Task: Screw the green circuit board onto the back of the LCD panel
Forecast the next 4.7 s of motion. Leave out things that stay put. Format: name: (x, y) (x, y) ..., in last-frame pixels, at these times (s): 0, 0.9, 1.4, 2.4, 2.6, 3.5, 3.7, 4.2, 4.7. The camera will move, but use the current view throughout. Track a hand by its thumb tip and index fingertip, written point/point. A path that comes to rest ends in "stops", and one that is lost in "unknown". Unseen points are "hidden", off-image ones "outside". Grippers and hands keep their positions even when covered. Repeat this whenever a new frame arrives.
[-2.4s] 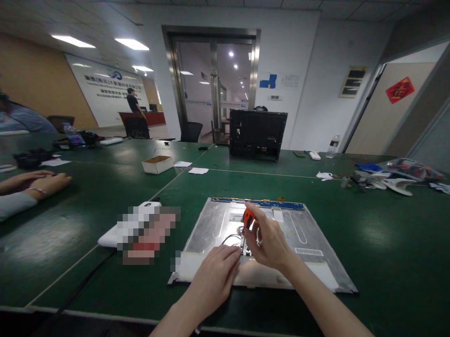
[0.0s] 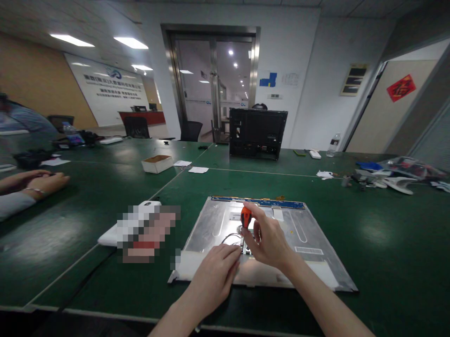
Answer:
right hand: (244, 231)/(242, 206) (241, 231)/(243, 206) (242, 230)/(243, 207) (242, 232)/(243, 206) (246, 230)/(244, 205) (229, 215)/(246, 218) (240, 219)/(244, 222) (234, 212)/(236, 212) (222, 220)/(238, 224)

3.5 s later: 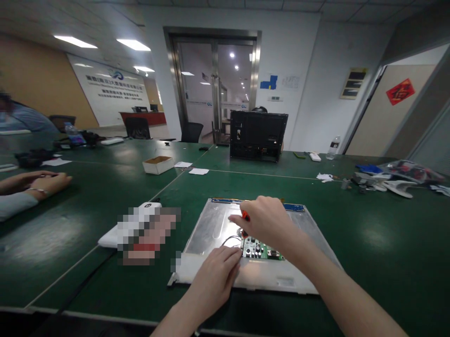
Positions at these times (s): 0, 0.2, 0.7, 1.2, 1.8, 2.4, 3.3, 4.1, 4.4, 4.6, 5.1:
right hand: (230, 217)/(246, 220) (241, 221)/(244, 224) (234, 214)/(237, 215) (222, 222)/(238, 227) (226, 228)/(238, 227) (245, 231)/(231, 220) (245, 231)/(234, 216) (234, 237)/(236, 217) (241, 223)/(238, 216) (249, 228)/(237, 213) (236, 230)/(243, 227)

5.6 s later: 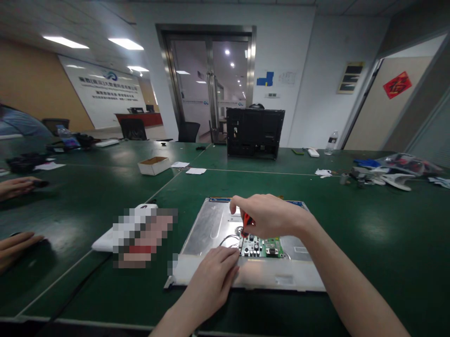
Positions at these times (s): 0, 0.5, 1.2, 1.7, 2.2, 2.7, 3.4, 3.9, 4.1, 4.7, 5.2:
right hand: (247, 231)/(230, 214) (225, 220)/(235, 213) (240, 231)/(229, 218) (223, 219)/(242, 222) (241, 224)/(235, 216) (228, 227)/(239, 219) (235, 219)/(242, 220) (240, 224)/(238, 214) (230, 224)/(244, 222) (240, 229)/(233, 215) (232, 222)/(241, 220)

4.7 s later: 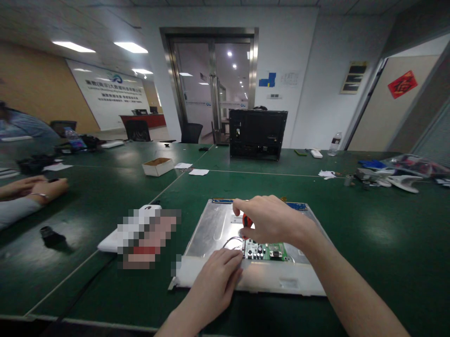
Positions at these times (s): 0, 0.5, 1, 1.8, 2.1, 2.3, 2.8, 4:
right hand: (243, 231)/(237, 217) (236, 224)/(245, 222) (239, 232)/(239, 217) (244, 228)/(241, 216) (234, 225)/(247, 223) (245, 225)/(239, 215) (232, 223)/(247, 224) (241, 234)/(238, 216)

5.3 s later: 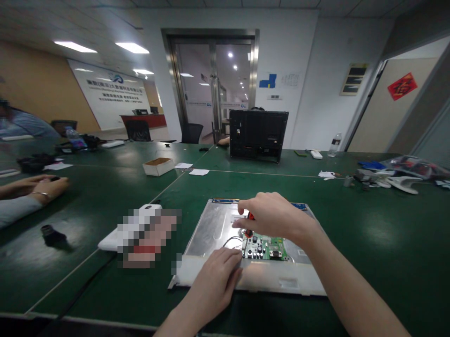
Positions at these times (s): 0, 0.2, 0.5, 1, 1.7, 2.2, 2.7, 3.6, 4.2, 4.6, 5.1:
left hand: (239, 269)/(249, 261) (238, 269)/(248, 262) (238, 269)/(249, 261) (238, 269)/(249, 260) (238, 269)/(248, 261) (238, 269)/(247, 259) (240, 257)/(244, 260) stops
right hand: (234, 226)/(242, 218) (242, 225)/(236, 215) (233, 234)/(238, 217) (243, 233)/(238, 215) (232, 229)/(237, 215) (246, 234)/(237, 217) (244, 229)/(241, 219) (240, 233)/(243, 219) (244, 226)/(244, 217) (240, 227)/(244, 217) (246, 228)/(243, 221)

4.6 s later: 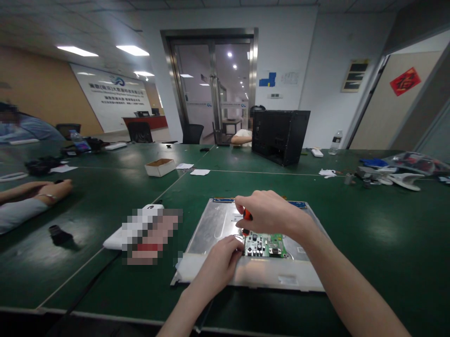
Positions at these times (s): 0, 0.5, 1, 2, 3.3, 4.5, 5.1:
orange and black screwdriver: (247, 225) (246, 224) (246, 224) (244, 224) (255, 214) (290, 203) (290, 198)
left hand: (237, 253)/(244, 258) (238, 254)/(246, 257) (238, 254)/(246, 257) (238, 253)/(245, 257) (238, 253)/(244, 256) (240, 214)/(243, 216) (270, 226)/(273, 228)
right hand: (240, 226)/(243, 216) (245, 227)/(242, 219) (240, 226)/(241, 216) (240, 225)/(240, 219) (250, 218)/(253, 210) (291, 207)/(286, 205) (292, 202)/(288, 200)

